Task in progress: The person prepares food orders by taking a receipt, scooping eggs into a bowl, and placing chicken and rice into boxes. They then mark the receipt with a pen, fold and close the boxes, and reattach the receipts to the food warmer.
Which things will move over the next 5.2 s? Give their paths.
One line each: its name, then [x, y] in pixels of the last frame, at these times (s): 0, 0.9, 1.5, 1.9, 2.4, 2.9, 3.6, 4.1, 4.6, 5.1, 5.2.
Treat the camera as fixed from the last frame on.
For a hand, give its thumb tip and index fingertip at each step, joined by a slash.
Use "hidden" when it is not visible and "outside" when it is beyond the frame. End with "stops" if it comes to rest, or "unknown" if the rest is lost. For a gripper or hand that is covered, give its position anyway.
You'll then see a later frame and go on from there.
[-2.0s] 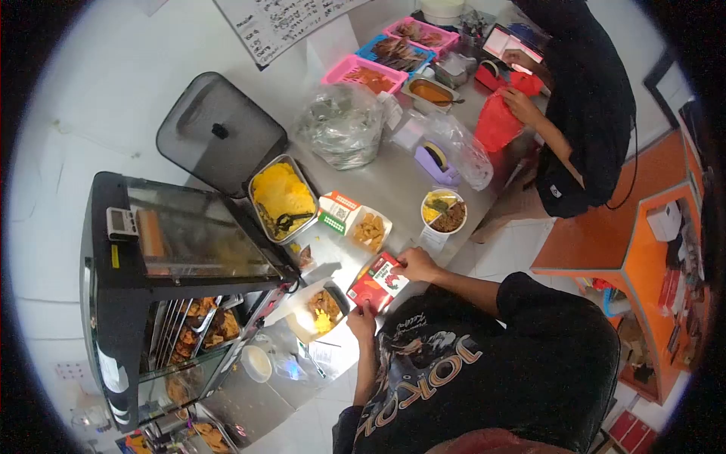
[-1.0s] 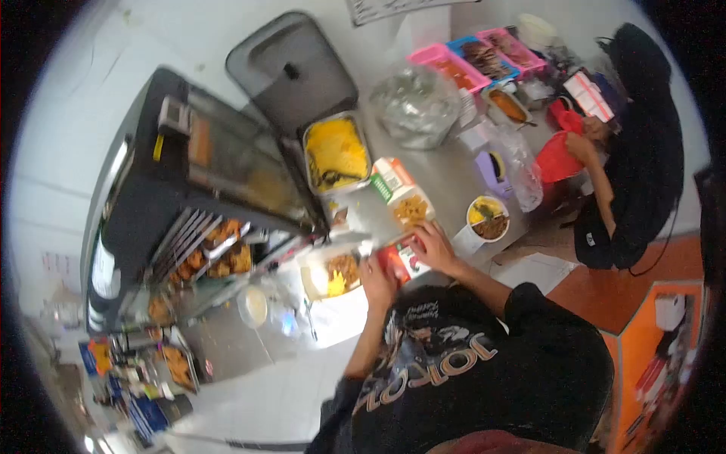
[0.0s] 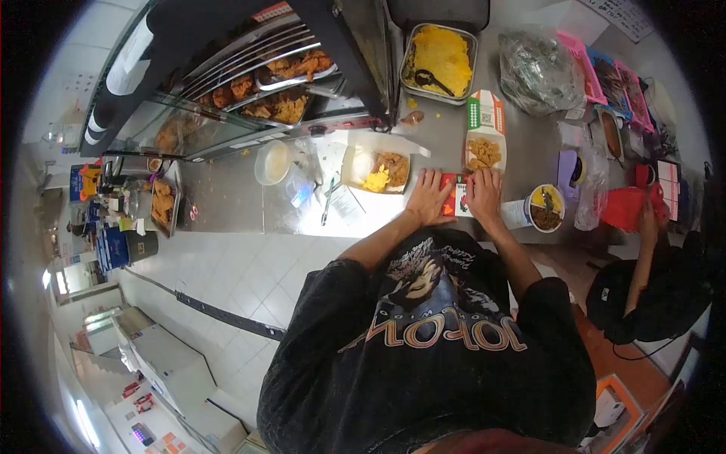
red takeaway box: [456, 195] [454, 180] [453, 183] [449, 184] [447, 183] [456, 184] [460, 199] [459, 191] [461, 189] [466, 195] [467, 194]
left hand: [456, 220]/[453, 176] [448, 212]/[455, 199] [436, 227]/[447, 215] [437, 227]/[447, 216] [436, 222]/[446, 204] [442, 200]/[452, 180] [436, 202]/[428, 196] [428, 195]/[425, 185] [436, 189]/[426, 173] [441, 195]/[429, 175] [441, 194]/[429, 175]
right hand: [469, 181]/[473, 175] [463, 209]/[472, 206] [458, 189]/[462, 184] [442, 182]/[444, 180] [468, 189]/[463, 174] [484, 192]/[480, 185] [483, 204]/[487, 202] [493, 203]/[496, 194] [492, 187]/[496, 182] [498, 191]/[496, 190] [496, 192]/[493, 190]

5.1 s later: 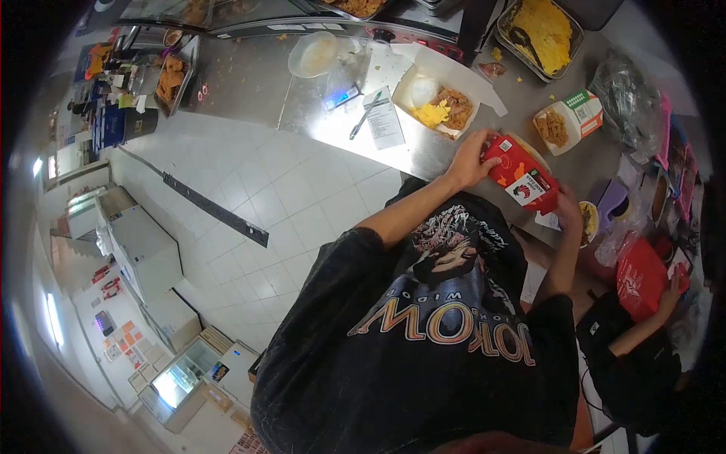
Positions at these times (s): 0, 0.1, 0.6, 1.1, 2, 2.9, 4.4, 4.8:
red takeaway box: [520, 173] [521, 172] [521, 169] [522, 165] [527, 158] stops
red takeaway box: [438, 101] [438, 101] [438, 101] [438, 101] [438, 101] [438, 101] [461, 103] [441, 127]
left hand: [499, 161]/[495, 136] [499, 161]/[496, 136] [499, 156]/[495, 132] [498, 159]/[495, 138] [496, 152]/[496, 135] [521, 151]/[516, 124] [461, 142]/[454, 115] [450, 168]/[446, 141]
right hand: [547, 184]/[544, 181] [545, 184]/[542, 180] [546, 192]/[554, 196] [542, 186]/[547, 180] [554, 182]/[557, 174] [538, 149]/[545, 144] [472, 93]/[491, 88] [444, 116]/[454, 96]

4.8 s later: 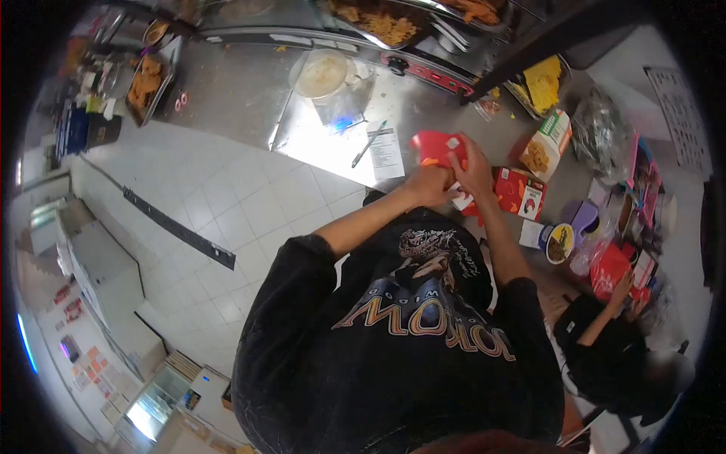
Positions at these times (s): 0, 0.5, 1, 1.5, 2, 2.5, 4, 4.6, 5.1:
red takeaway box: [520, 193] [520, 193] [520, 193] [520, 193] [520, 193] [520, 193] [521, 208] [532, 215] [535, 217]
red takeaway box: [448, 162] [444, 184] [449, 181] [438, 174] [440, 169] [437, 164] [448, 168] stops
paper food bowl with receipt attached: [559, 243] [559, 243] [559, 243] [559, 243] [559, 243] [559, 243] [559, 243] [558, 248] [577, 217]
left hand: [456, 201]/[450, 175] [452, 184]/[443, 157] [436, 174]/[430, 156] [406, 172]/[404, 158] [409, 171]/[403, 162] [409, 164]/[402, 157] [454, 198]/[450, 154] [505, 237]/[537, 208] [538, 248]/[554, 228]
right hand: [453, 152]/[463, 134] [462, 172]/[466, 164] [477, 172]/[489, 166] [456, 189]/[472, 178] [468, 178]/[474, 172] [467, 170]/[473, 165] [536, 203]/[552, 203] [568, 266]/[564, 264] [587, 246]/[581, 237]

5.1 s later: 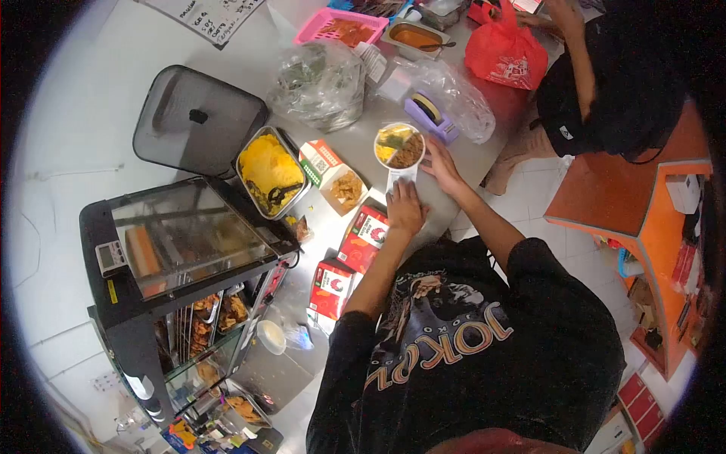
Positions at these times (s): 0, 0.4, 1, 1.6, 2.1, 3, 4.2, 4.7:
red takeaway box: [365, 238] [365, 238] [365, 238] [366, 249] [367, 252] [361, 253] stops
left hand: [427, 205]/[409, 181] [432, 197]/[416, 174] [455, 177]/[443, 162] [353, 242]/[350, 239] [351, 244]/[351, 241] [348, 302]/[311, 285] [343, 304]/[308, 297] [341, 304]/[307, 297]
right hand: [428, 141]/[425, 138] [445, 122]/[449, 119] [447, 140]/[451, 143] [361, 225]/[358, 224] [358, 242]/[357, 235] [437, 121]/[438, 124] [311, 285]/[311, 284] [317, 287]/[307, 273]

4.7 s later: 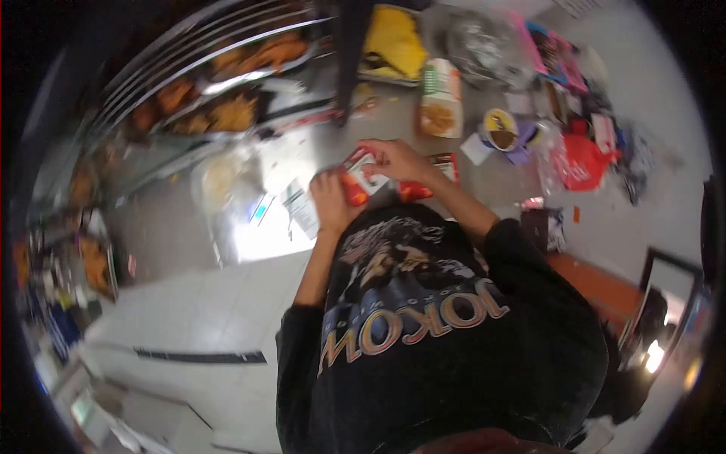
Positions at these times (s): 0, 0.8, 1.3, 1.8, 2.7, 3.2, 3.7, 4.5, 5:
small white, green and orange snack box: [440, 100] [440, 100] [452, 101] [416, 150] [407, 177] [421, 182] [422, 177] [425, 224] [432, 231]
left hand: [363, 202]/[340, 168] [361, 204]/[351, 162] [427, 156]/[412, 131] [418, 147]/[406, 140] [395, 203]/[399, 160] [423, 194]/[401, 178] [424, 181]/[398, 159] [419, 196]/[432, 188] [432, 205]/[439, 200]
right hand: [371, 166]/[367, 145] [473, 101]/[477, 95] [462, 87]/[471, 79] [428, 129]/[426, 113] [418, 204]/[412, 193] [438, 197]/[442, 178] [440, 171]/[437, 160] [429, 191]/[426, 189] [440, 200]/[437, 196]

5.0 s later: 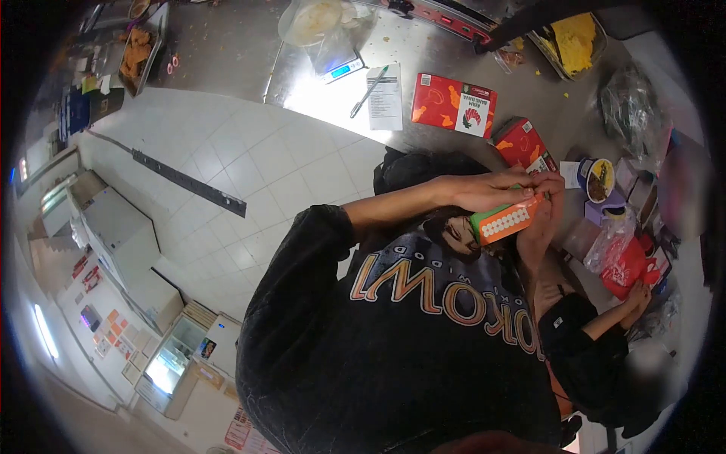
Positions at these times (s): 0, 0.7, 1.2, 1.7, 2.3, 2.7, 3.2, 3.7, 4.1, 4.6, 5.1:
small white, green and orange snack box: [505, 216] [516, 177] [509, 211] [521, 210] [580, 225] [568, 227] [549, 224] [497, 141] [466, 111] [466, 111] [488, 117]
white paper receipt: [385, 98] [385, 98] [385, 98] [385, 98] [385, 98] [385, 98] [385, 98] [385, 98] [385, 98] [391, 78] [426, 122]
left hand: [528, 194]/[530, 194] [533, 152]/[535, 140] [533, 187]/[525, 189] [549, 181]/[533, 184] [600, 198]/[577, 187] [585, 220]/[568, 185] [564, 234]/[559, 191] [502, 104]/[495, 107] [445, 80]/[415, 61] [388, 106]/[368, 92] [412, 137]/[426, 119]
right hand: [541, 197]/[537, 190] [491, 186]/[539, 143] [588, 224]/[590, 227] [597, 213]/[592, 207] [609, 208]/[601, 204] [583, 232]/[579, 226] [562, 222]/[558, 219] [510, 162]/[509, 159] [521, 128]/[520, 127] [497, 121]/[502, 115] [494, 145]/[509, 113]

